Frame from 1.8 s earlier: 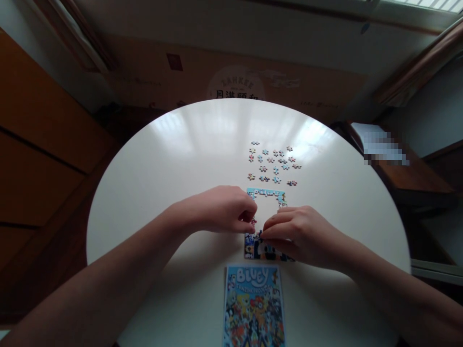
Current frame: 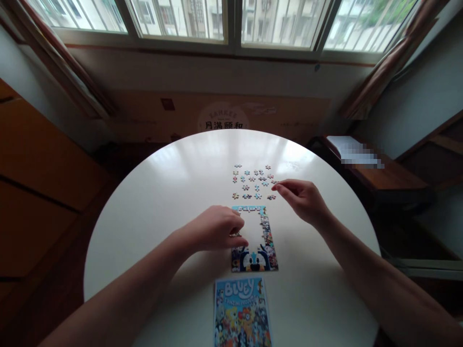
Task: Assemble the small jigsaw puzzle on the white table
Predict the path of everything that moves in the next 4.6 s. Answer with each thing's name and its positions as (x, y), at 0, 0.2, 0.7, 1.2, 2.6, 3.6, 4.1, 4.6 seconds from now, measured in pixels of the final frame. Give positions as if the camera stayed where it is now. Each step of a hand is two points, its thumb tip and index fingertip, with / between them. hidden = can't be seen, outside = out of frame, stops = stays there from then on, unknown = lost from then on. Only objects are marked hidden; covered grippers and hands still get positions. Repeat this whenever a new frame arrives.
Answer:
left hand: (245, 244)/(229, 239) (245, 248)/(230, 241) (244, 216)/(226, 224) (210, 194)/(218, 192) (195, 187)/(197, 176) (193, 185)/(192, 177) stops
right hand: (276, 188)/(271, 191) (280, 182)/(275, 185) (276, 182)/(271, 181) (293, 164)/(290, 187) (320, 161)/(301, 172) (275, 179)/(270, 176) (279, 177)/(272, 175) (279, 179)/(273, 176)

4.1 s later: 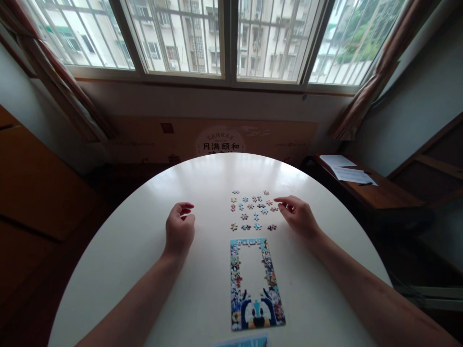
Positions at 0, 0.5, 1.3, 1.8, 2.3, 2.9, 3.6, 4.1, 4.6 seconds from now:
dark blue jigsaw piece: (266, 192) (266, 192) (266, 192) (266, 192) (266, 192) (266, 192) (266, 191) (265, 191) (260, 279)
left hand: (192, 218)/(191, 208) (192, 218)/(192, 209) (192, 217)/(193, 207) (193, 217)/(194, 208) (194, 216)/(194, 208) (193, 217)/(193, 208) (193, 217)/(194, 209) (195, 217)/(196, 208) (236, 256)/(243, 258)
right hand: (280, 205)/(273, 202) (281, 207)/(274, 204) (282, 224)/(274, 223) (269, 223)/(265, 223) (284, 206)/(275, 204) (286, 204)/(279, 197) (261, 199)/(259, 197) (265, 195)/(266, 193) (262, 286)/(257, 278)

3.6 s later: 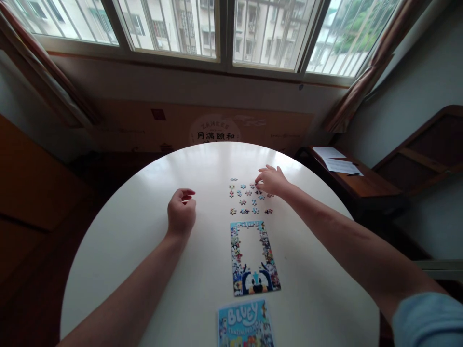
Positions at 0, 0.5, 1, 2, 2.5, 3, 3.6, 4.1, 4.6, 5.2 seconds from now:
dark blue jigsaw piece: (262, 178) (261, 178) (258, 255) (254, 268) (255, 252) (257, 241) (257, 244) (257, 250) (261, 268) (265, 274)
left hand: (193, 201)/(193, 194) (194, 201)/(195, 193) (236, 233)/(243, 235) (242, 265)/(234, 259) (253, 265)/(249, 263) (255, 241)/(255, 243) (255, 246)/(253, 250) (257, 253)/(254, 257) (251, 257)/(244, 261) (245, 268)/(232, 263)
right hand: (258, 185)/(255, 183) (261, 181)/(262, 179) (260, 258)/(255, 252) (259, 269)/(256, 270) (258, 253)/(257, 251) (258, 252)/(260, 240) (263, 243)/(265, 236) (266, 257)/(261, 260) (271, 268)/(266, 273) (274, 277)/(269, 281)

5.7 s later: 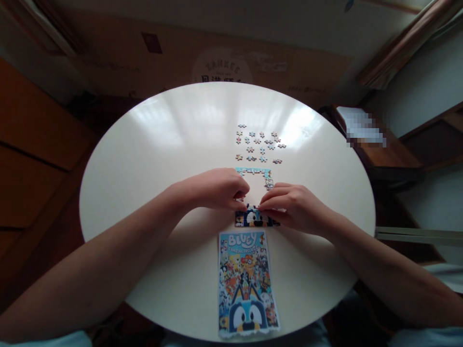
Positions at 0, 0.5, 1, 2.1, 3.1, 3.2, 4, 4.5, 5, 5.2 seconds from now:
left hand: (241, 206)/(231, 202) (241, 206)/(230, 202) (248, 205)/(234, 202) (251, 202)/(237, 200) (208, 138)/(194, 149) (208, 138)/(193, 150) (207, 138)/(193, 150) (207, 139)/(194, 151) (211, 141)/(197, 151) (213, 142)/(200, 151)
right hand: (264, 212)/(260, 215) (269, 213)/(260, 213) (272, 209)/(263, 209) (268, 209)/(261, 210) (286, 135)/(281, 137) (281, 129)/(275, 132) (277, 116)/(291, 130) (268, 140)/(261, 141) (255, 151)/(251, 152) (254, 154)/(252, 152)

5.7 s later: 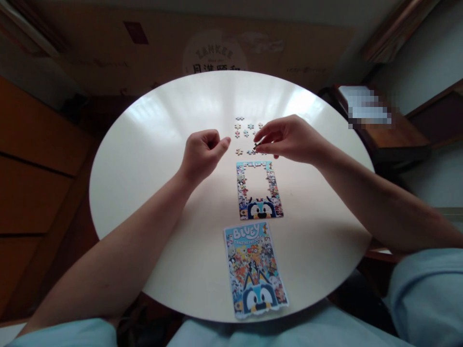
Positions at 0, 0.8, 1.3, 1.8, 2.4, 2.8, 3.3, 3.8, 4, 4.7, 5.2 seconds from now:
multicoloured jigsaw piece: (257, 147) (258, 176) (262, 180) (258, 192) (257, 195) stops
left hand: (228, 143)/(210, 155) (258, 175)/(255, 183) (262, 180)/(259, 187) (250, 195)/(237, 195) (250, 196)/(236, 196) (250, 197)/(237, 196) (253, 194)/(235, 193) (199, 125)/(202, 140) (187, 125)/(194, 129) (171, 123)/(172, 122) (173, 128)/(171, 120)
right hand: (255, 152)/(253, 143) (262, 173)/(258, 170) (265, 188)/(259, 185) (264, 195)/(261, 200) (264, 199)/(259, 203) (267, 197)/(260, 201) (271, 188)/(265, 194) (311, 129)/(297, 151) (321, 123)/(308, 151) (322, 125)/(311, 147) (314, 128)/(302, 151)

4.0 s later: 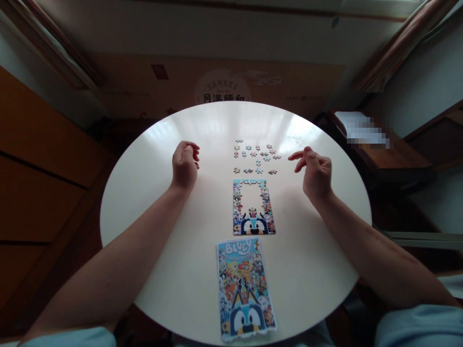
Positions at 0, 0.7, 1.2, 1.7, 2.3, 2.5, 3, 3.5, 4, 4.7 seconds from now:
left hand: (192, 148)/(198, 151) (180, 145)/(180, 145) (181, 149)/(180, 143) (185, 154)/(181, 145) (193, 157)/(188, 154) (197, 157)/(189, 155) (196, 161)/(192, 155) (196, 160)/(193, 156) stops
right hand: (307, 148)/(298, 172) (310, 149)/(301, 168) (302, 151)/(293, 172) (301, 155)/(293, 175) (319, 154)/(310, 172) (310, 155)/(300, 176) (320, 151)/(310, 172) (324, 147)/(317, 165) (308, 142)/(306, 160) (276, 116)/(272, 111)

